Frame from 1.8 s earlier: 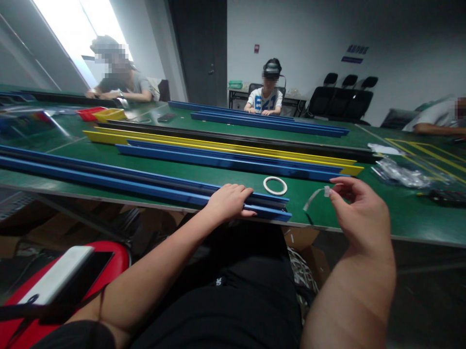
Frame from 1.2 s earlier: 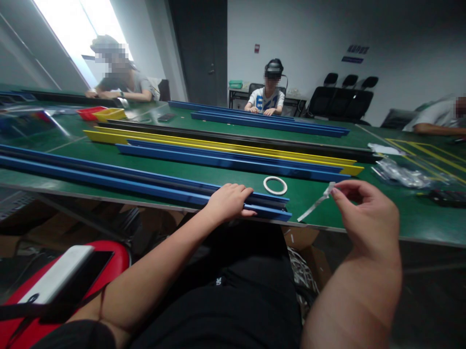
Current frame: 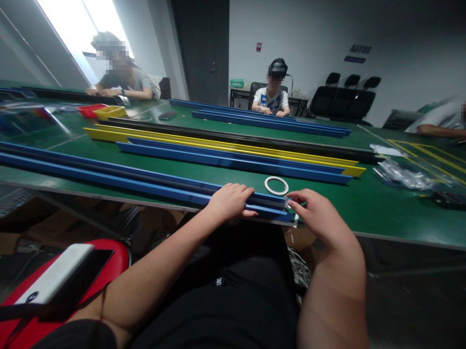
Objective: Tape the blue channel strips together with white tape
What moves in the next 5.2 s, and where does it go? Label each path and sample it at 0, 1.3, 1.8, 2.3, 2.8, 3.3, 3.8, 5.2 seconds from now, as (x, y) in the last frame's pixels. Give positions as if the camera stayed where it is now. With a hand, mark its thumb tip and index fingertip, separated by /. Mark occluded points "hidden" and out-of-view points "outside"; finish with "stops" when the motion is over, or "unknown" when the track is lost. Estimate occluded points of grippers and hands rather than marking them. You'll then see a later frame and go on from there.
short white tape strip: (293, 212) (296, 219) (317, 190) (321, 195) (318, 201) (317, 202) stops
right hand: (289, 202)/(285, 198) (302, 197)/(295, 199) (315, 185)/(315, 188) (318, 186)/(327, 191) (328, 185)/(327, 176) (322, 183)/(320, 178) (321, 183)/(323, 179) (326, 195)/(326, 170)

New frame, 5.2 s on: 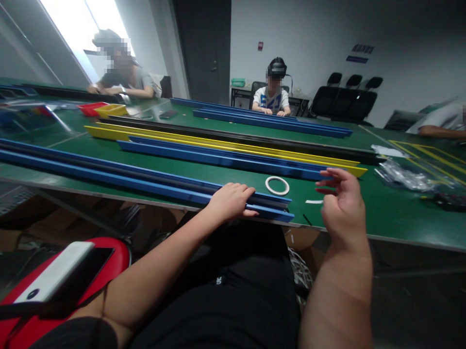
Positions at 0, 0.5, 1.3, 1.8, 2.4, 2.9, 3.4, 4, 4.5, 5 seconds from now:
short white tape strip: (315, 202) (325, 191) (318, 167) (314, 170) (307, 177) (294, 222) hidden hidden hidden hidden
right hand: (327, 195)/(328, 170) (318, 189)/(324, 175) (312, 188)/(318, 178) (307, 190)/(313, 193) (312, 190)/(310, 187) (363, 191)/(360, 184) (293, 210)/(292, 215) stops

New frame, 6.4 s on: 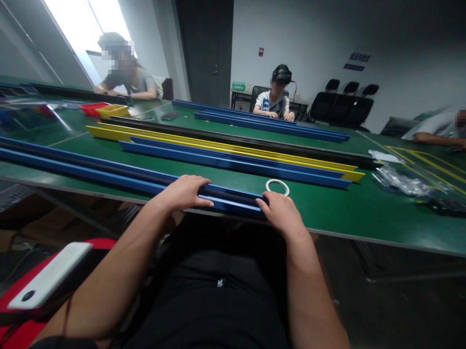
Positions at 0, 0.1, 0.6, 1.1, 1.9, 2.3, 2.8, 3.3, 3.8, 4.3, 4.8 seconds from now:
long blue channel strip: (149, 182) (148, 181) (171, 187) (190, 192) (224, 198) (249, 203) (264, 205) (279, 207) (289, 212) (307, 214) (324, 218)
left hand: (214, 205)/(214, 184) (213, 204)/(210, 183) (250, 212)/(243, 193) (224, 204)/(219, 184) (237, 210)/(235, 184) (250, 208)/(242, 190) (247, 210)/(247, 186) (229, 204)/(222, 186) (241, 211)/(239, 189) (230, 207)/(225, 189) (247, 214)/(248, 191)
right hand: (258, 199)/(263, 201) (258, 198)/(263, 201) (258, 193)/(263, 199) (296, 196)/(297, 204) (284, 196)/(284, 202) (300, 199)/(301, 204) (287, 197)/(287, 200) (283, 197)/(285, 200) (274, 194)/(276, 200) (295, 196)/(296, 204) (299, 196)/(295, 202)

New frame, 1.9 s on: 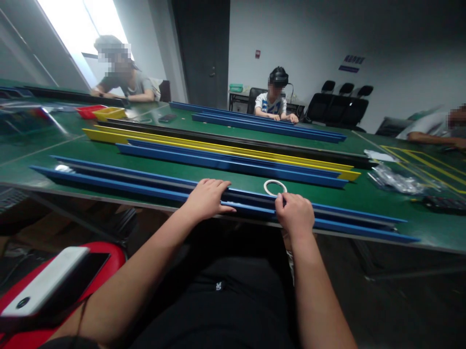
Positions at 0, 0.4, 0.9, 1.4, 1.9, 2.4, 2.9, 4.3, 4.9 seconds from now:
long blue channel strip: (222, 200) (246, 204) (261, 206) (277, 208) (288, 213) (305, 214) (322, 219) (324, 215) (329, 216)
white tape roll: (275, 188) (275, 188) (275, 188) (275, 188) (275, 188) (275, 188) (275, 188) (270, 184) (263, 185)
left hand: (234, 211)/(232, 185) (248, 209)/(240, 191) (244, 211)/(244, 187) (227, 206)/(219, 188) (239, 212)/(237, 190) (228, 208)/(222, 191) (245, 214)/(246, 192) (217, 175)/(225, 175) (228, 180)/(230, 181)
right hand: (281, 196)/(281, 202) (297, 199)/(298, 204) (284, 197)/(285, 200) (280, 197)/(282, 201) (271, 194)/(273, 201) (292, 196)/(293, 204) (295, 196)/(292, 202) (266, 186)/(266, 194) (270, 187)/(268, 180)

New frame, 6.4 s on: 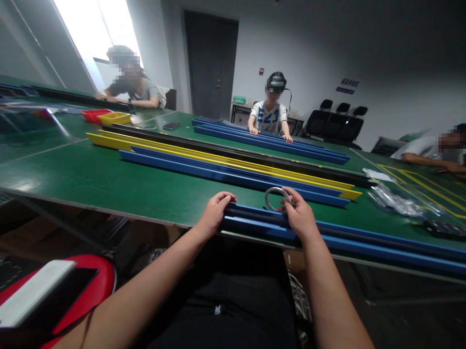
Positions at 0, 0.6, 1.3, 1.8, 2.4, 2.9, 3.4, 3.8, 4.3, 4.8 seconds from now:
long blue channel strip: (333, 240) (334, 240) (340, 243) (345, 244) (343, 244) stops
white tape roll: (277, 199) (279, 198) (263, 207) (245, 205) (279, 213) (288, 217) (297, 221) (304, 225) (310, 224) (315, 224)
left hand: (230, 196)/(234, 199) (214, 187)/(226, 193) (232, 199)/(235, 201) (240, 206)/(242, 205) unknown
right hand: (285, 200)/(282, 190) (285, 199)/(292, 187) (266, 212)/(262, 209) (247, 209)/(248, 209) (262, 206)/(262, 202) (269, 217)/(272, 215) (267, 215)/(274, 218) (280, 214)/(281, 214) (285, 221)/(289, 214) (283, 222)/(291, 220)

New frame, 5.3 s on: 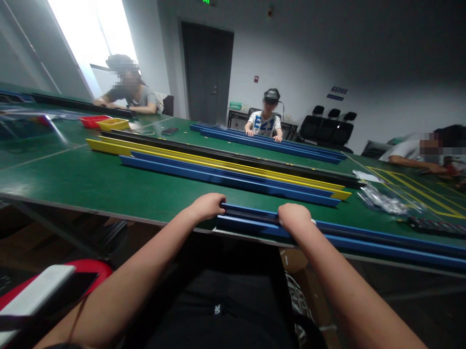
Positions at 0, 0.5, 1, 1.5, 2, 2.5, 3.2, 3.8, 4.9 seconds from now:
long blue channel strip: (333, 239) (337, 240) (339, 240) (323, 238) (299, 233) (296, 232) (293, 231) (273, 229) (269, 228)
white tape roll: (312, 221) (313, 222) (312, 224) (311, 224) (310, 224) (309, 224) (309, 226) (292, 224) (321, 230)
left hand: (222, 210)/(223, 205) (244, 216)/(246, 213) (271, 221)/(268, 217) (259, 217)/(256, 215) (222, 211)/(223, 207) (234, 213)/(232, 210) (269, 219)/(269, 218) (233, 214)/(233, 211) (263, 221)/(262, 216)
right hand: (286, 217)/(283, 218) (286, 219)/(283, 217) (285, 217)/(282, 217) (268, 217)/(271, 217) (275, 220)/(283, 219) (282, 218)/(280, 218) (281, 216)/(279, 219) (279, 216)/(284, 211) (286, 222)/(290, 221)

